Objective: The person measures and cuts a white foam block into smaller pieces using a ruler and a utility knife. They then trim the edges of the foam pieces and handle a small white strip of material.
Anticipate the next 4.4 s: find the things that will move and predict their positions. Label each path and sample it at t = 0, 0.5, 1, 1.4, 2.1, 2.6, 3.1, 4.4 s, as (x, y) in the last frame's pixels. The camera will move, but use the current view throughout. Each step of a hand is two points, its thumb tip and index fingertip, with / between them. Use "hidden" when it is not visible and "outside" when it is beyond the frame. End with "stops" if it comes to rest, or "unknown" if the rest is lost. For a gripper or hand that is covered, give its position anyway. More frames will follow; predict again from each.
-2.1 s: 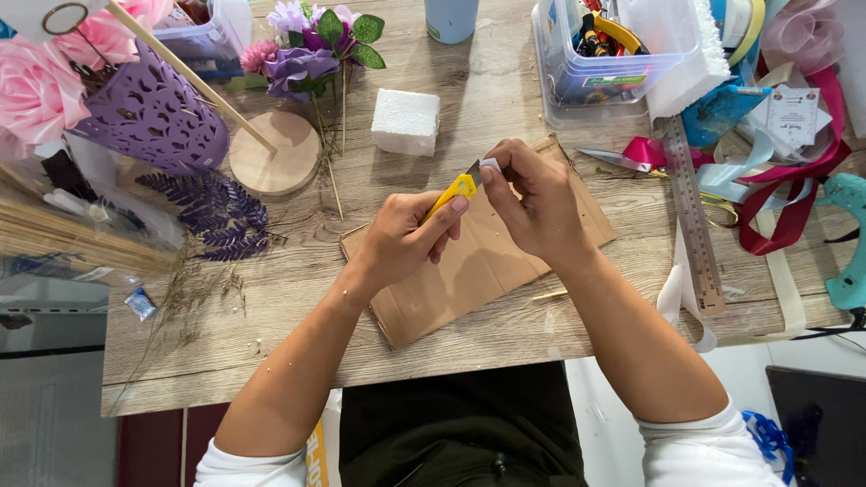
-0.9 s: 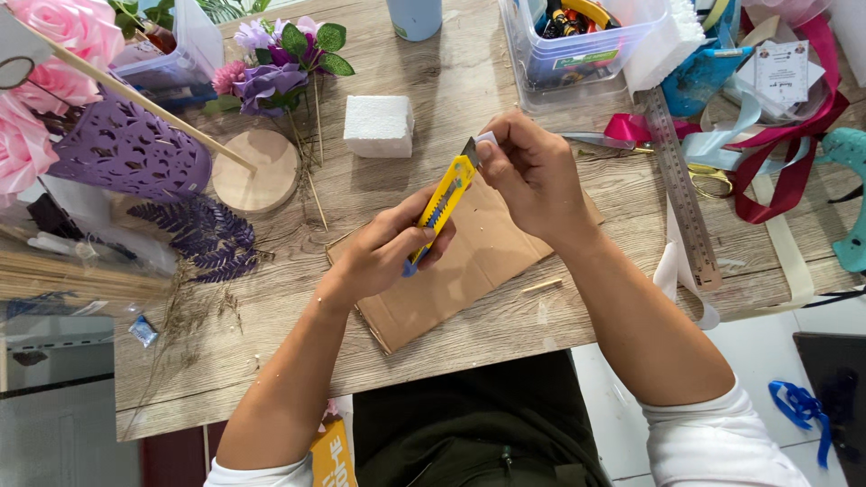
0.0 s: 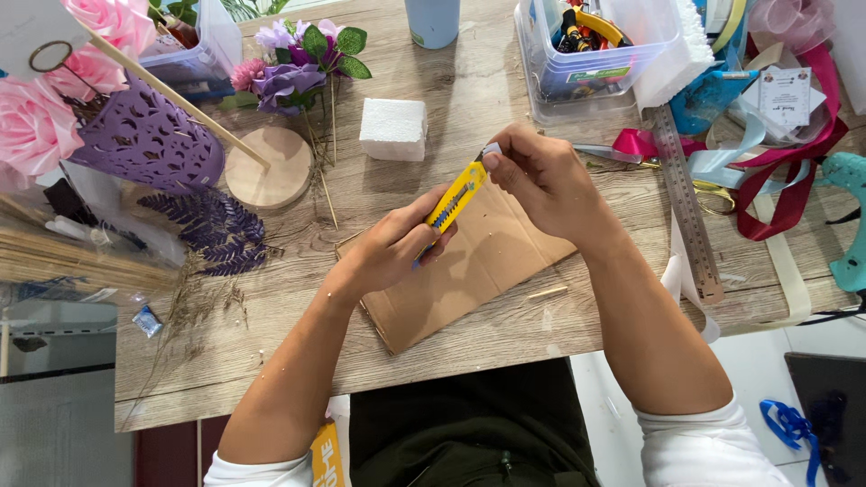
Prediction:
yellow utility knife: (455, 202) (457, 203) (456, 199) (463, 204) (463, 213) (461, 213) (463, 209) (439, 190)
small white paper strip: (491, 152) (495, 150) (494, 152) (500, 158) (502, 152) (500, 151) (500, 156) (512, 155)
left hand: (434, 234)/(469, 200) (440, 236)/(472, 202) (435, 234)/(466, 198) (443, 239)/(475, 198) (449, 240)/(485, 210) (451, 239)/(485, 213) (451, 234)/(480, 216) (436, 222)/(459, 195)
right hand: (493, 156)/(490, 169) (494, 153)/(497, 177) (501, 155)/(503, 175) (495, 163)/(503, 190) (501, 156)/(510, 184) (494, 154)/(502, 174) (501, 151)/(514, 181) (518, 151)/(526, 178)

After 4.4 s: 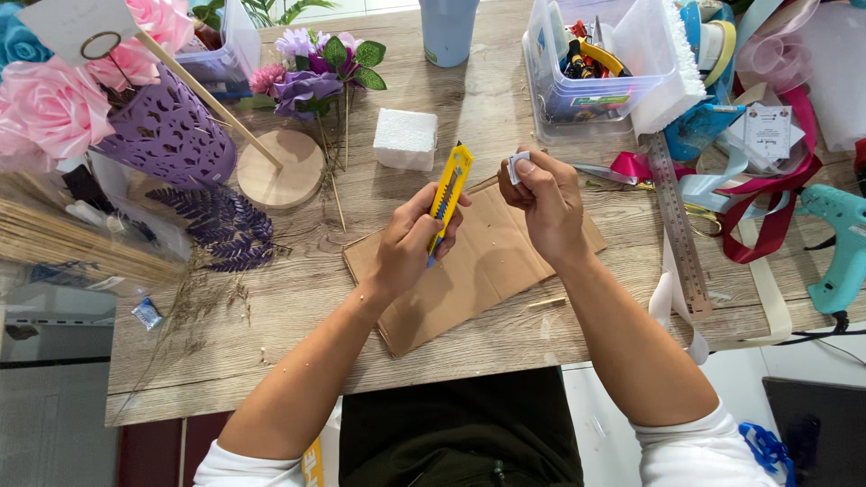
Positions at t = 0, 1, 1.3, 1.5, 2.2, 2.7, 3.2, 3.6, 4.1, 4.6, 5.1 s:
yellow utility knife: (447, 196) (453, 181) (443, 179) (438, 180) (436, 214) (416, 225) stops
small white paper strip: (518, 166) (525, 153) (519, 151) (507, 169) (489, 200) (471, 220) (474, 229) (471, 225) (456, 200) (417, 187) (432, 175)
small snapped blade segment: hidden (501, 265) (501, 265) (501, 265) (501, 265) (501, 265) (498, 263) (493, 268) (474, 163) (508, 146) (476, 171)
left hand: (443, 226)/(465, 202) (453, 207)/(467, 177) (443, 196)/(454, 177) (440, 195)/(448, 182) (449, 223)/(434, 208) (463, 221)/(459, 210) (467, 235)/(461, 222) (467, 234)/(461, 222) (451, 201)/(445, 194) (427, 184)/(421, 187) (441, 182)/(436, 165)
right hand: (524, 163)/(530, 189) (529, 149)/(537, 179) (525, 142)/(527, 178) (511, 169)/(512, 189) (495, 191)/(503, 223) (479, 194)/(488, 220) (497, 272)/(508, 263) (495, 271)/(500, 268) (478, 168)/(478, 160) (511, 147)/(519, 147) (477, 174)/(480, 169)

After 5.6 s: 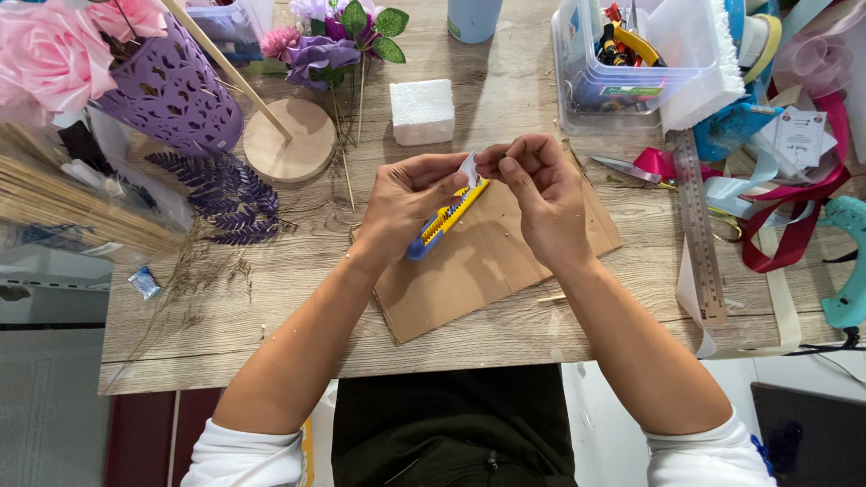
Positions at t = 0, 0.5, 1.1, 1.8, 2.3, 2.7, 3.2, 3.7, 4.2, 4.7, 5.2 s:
small white paper strip: (468, 169) (471, 172) (468, 179) (467, 191) (460, 199) (466, 203) (472, 199) (483, 195) (469, 188) (462, 187) (462, 197)
left hand: (471, 180)/(465, 157) (467, 180)/(465, 154) (459, 178)/(460, 152) (461, 186)/(466, 154) (453, 178)/(456, 173) (462, 183)/(467, 178) (460, 207)/(476, 180) (478, 206)/(478, 185) (477, 197)/(469, 182) (457, 180)/(465, 169) (461, 187)/(468, 178)
right hand: (505, 158)/(509, 153) (500, 165)/(502, 161) (502, 176)/(508, 172) (501, 184)/(505, 183) (480, 200)/(480, 199) (476, 198)/(477, 197) (483, 197)/(483, 193) (483, 202)/(510, 175) (481, 191)/(487, 180) (474, 203)/(465, 189) (469, 203)/(460, 203)

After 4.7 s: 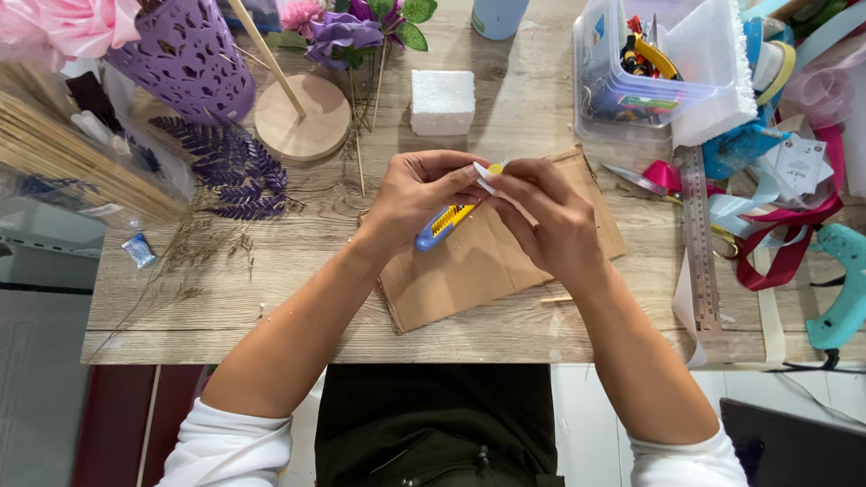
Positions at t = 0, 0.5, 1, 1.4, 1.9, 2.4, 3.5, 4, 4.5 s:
small white paper strip: (484, 179) (483, 188) (488, 192) (495, 185) (500, 184) (496, 193) (502, 198) (504, 193) (500, 183)
left hand: (479, 171)/(487, 160) (481, 178)/(488, 171) (489, 184)/(496, 174) (487, 179)/(494, 168) (491, 183)/(500, 175) (482, 175)/(494, 181) (500, 203)/(500, 190) (491, 200)/(506, 196) (493, 185)/(498, 188)
right hand: (496, 195)/(489, 180) (492, 194)/(484, 194) (491, 198)/(489, 199) (496, 192)/(498, 189) (505, 186)/(515, 171) (505, 192)/(507, 184) (500, 191)/(503, 193) (509, 192)/(508, 192) (507, 180)/(523, 155)

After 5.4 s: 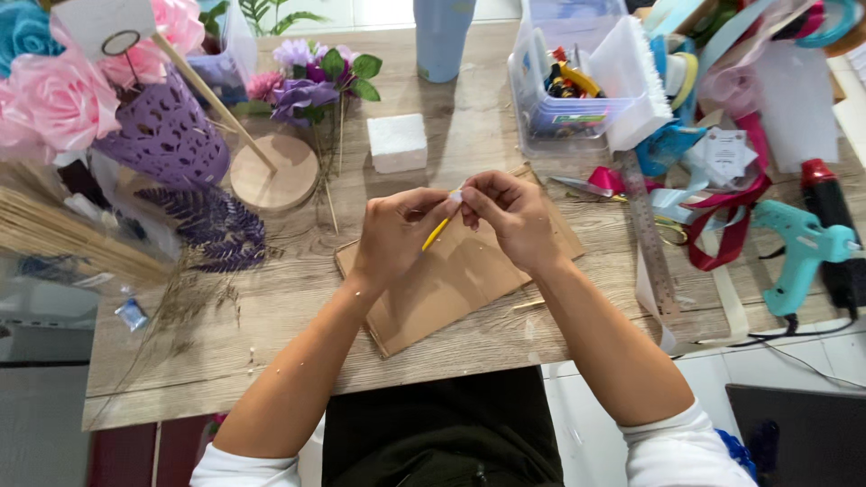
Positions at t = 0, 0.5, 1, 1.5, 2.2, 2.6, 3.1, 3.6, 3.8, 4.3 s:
yellow utility knife: (438, 231) (455, 222) (454, 197) (564, 144) (731, 264) outside (725, 282) (510, 341) (488, 340) (480, 266)
metal ruler: (648, 233) (648, 233) (648, 233) (656, 235) (667, 239) (742, 264) (616, 155) (427, 294) (424, 299) (407, 280)
left hand: (455, 203)/(453, 198) (446, 247)/(429, 214) (459, 217)/(439, 190) (406, 273)/(404, 217) (441, 262)/(437, 223) (443, 262)/(434, 226) (431, 258)/(427, 228) (414, 327)/(366, 246) (416, 308)/(382, 242) (426, 303)/(382, 238)
right hand: (466, 190)/(464, 191) (629, 87)/(649, 75) (447, 198)/(436, 208) (558, 158)/(564, 177) (686, 279)/(694, 272) (814, 369)/(827, 379) (628, 259)/(648, 263) (486, 350)/(499, 348) (475, 346)/(484, 349) (464, 285)/(481, 278)

